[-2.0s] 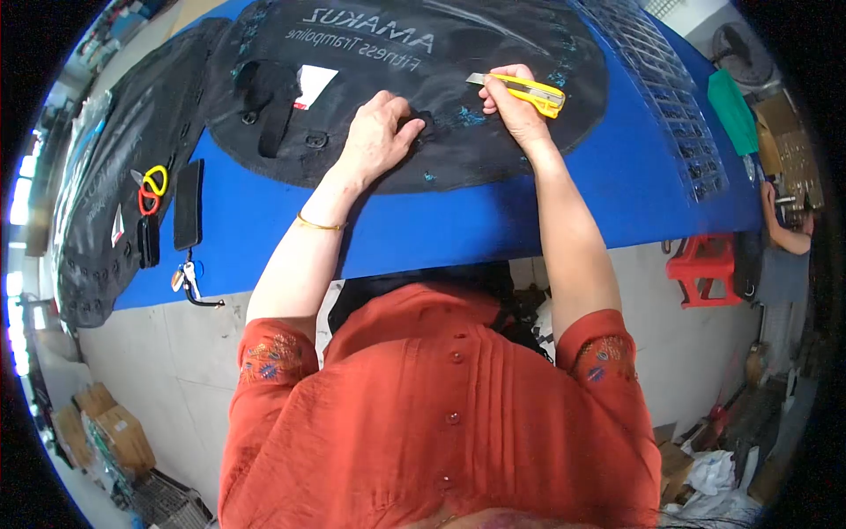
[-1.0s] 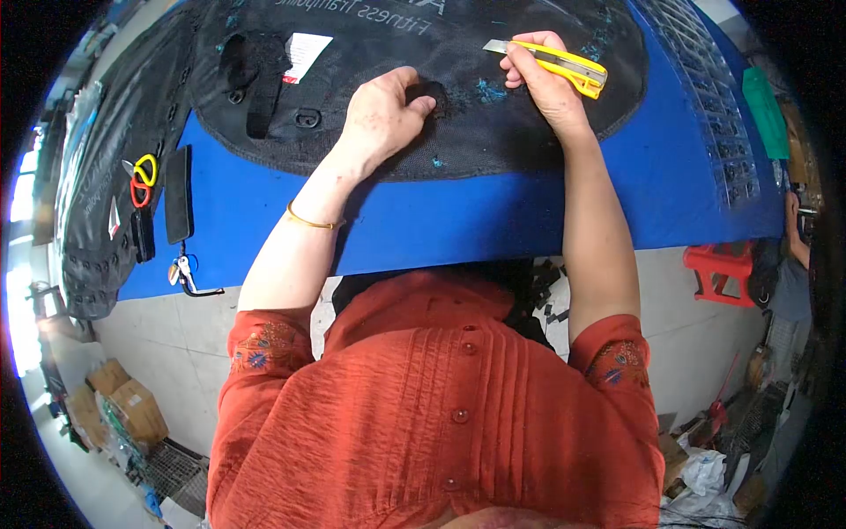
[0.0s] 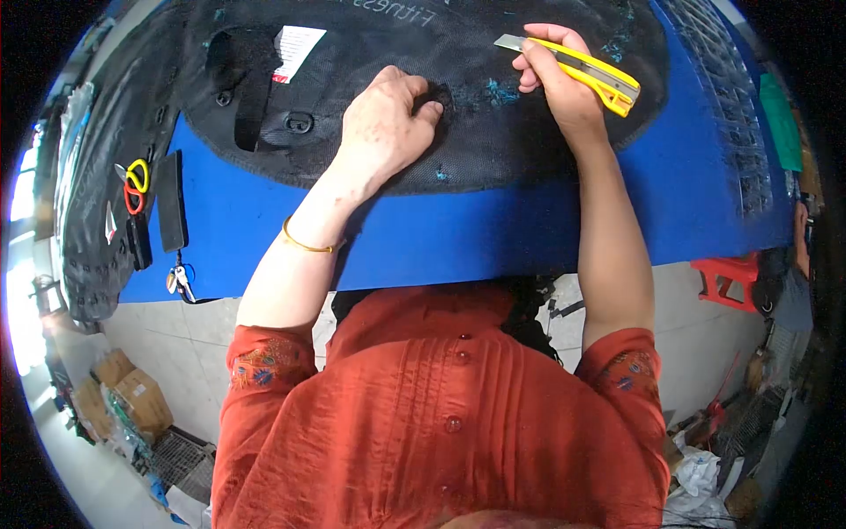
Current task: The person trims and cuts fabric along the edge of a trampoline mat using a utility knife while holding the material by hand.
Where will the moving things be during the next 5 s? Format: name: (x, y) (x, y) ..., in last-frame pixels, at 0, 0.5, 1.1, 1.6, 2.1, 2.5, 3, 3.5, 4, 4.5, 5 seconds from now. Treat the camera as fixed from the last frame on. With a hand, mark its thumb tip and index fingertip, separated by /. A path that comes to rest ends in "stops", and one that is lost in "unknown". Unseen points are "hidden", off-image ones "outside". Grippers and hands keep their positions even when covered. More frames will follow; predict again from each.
yellow utility knife: (579, 70) (558, 99) (545, 110) (546, 110) (558, 102) (545, 107) stops
right hand: (526, 43)/(526, 32) (492, 91)/(493, 85) (479, 97)/(482, 91) (483, 105)/(489, 97) (483, 110)/(493, 106) (482, 99)/(484, 92) (481, 100)/(483, 94) (482, 108)/(489, 102) (481, 97)/(482, 88) stops

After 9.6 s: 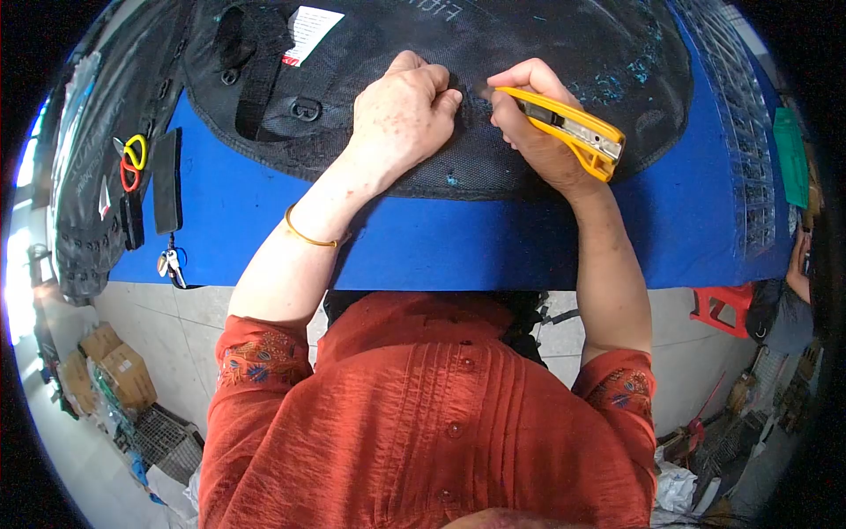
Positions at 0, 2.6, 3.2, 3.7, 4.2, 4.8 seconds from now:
right hand: (495, 99)/(499, 87) (495, 105)/(498, 92) (498, 108)/(503, 100) (503, 113)/(511, 108) (505, 111)/(510, 103) (499, 103)/(501, 91)

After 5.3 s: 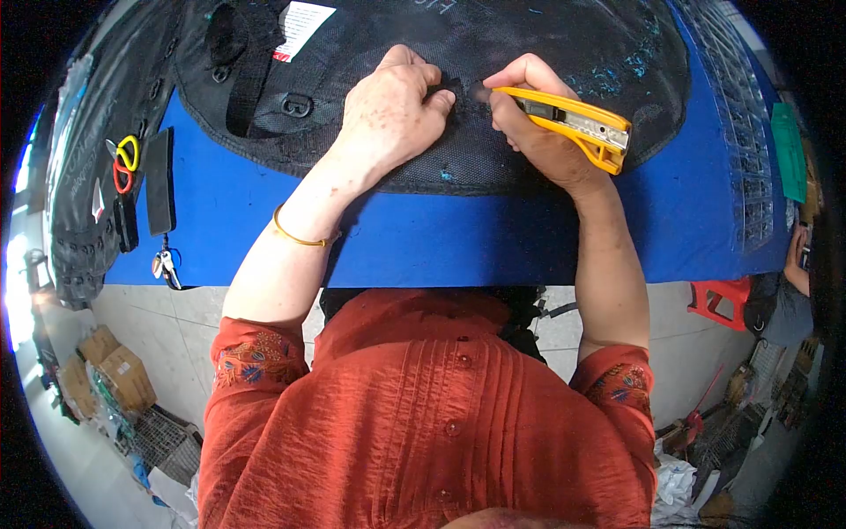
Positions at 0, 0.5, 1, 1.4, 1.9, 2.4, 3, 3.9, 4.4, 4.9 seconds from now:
yellow utility knife: (564, 120) (565, 120) (569, 114) (561, 117) (564, 118) (586, 107) (591, 95) (597, 93) stops
right hand: (495, 100)/(498, 89) (496, 105)/(503, 98) (495, 103)/(496, 92) (493, 97)/(493, 85) (494, 103)/(496, 94) (532, 67)/(534, 56) (544, 56)/(551, 48) stops

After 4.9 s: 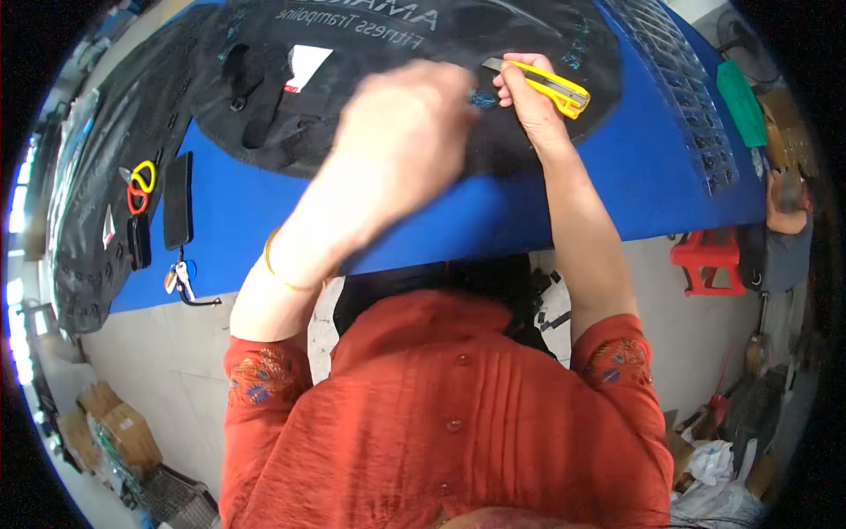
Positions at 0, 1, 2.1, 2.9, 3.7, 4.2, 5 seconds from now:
yellow utility knife: (545, 85) (559, 81) (520, 61) (513, 88) (512, 94) (519, 93) (512, 97)
left hand: (452, 117)/(447, 112) (543, 211)/(547, 204) (430, 106)/(409, 101) (422, 106)/(413, 105) stops
right hand: (502, 63)/(506, 59) (507, 61)/(508, 58) (472, 47)/(465, 47) (464, 80)/(460, 76) (461, 85)/(459, 81) (466, 86)/(464, 84) (461, 87)/(456, 80)

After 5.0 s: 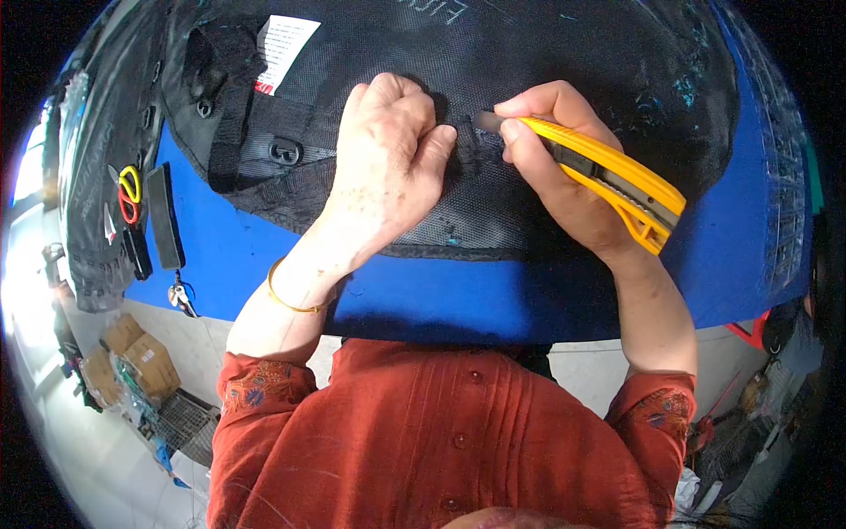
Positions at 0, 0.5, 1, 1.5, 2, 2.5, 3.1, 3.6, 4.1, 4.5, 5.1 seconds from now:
yellow utility knife: (594, 169) (593, 164) (595, 158) (600, 156) (594, 149) (607, 145) (611, 160) (605, 157) (607, 142) (610, 144) (607, 150)
right hand: (514, 126)/(508, 107) (514, 122)/(511, 103) (509, 119)/(512, 111) (512, 123)/(519, 117) (507, 115)/(511, 107) (517, 118)/(525, 118) (518, 121)/(524, 116) (517, 126)/(523, 119) (522, 103)/(527, 98) (520, 117)/(523, 114) (517, 125)/(526, 122)

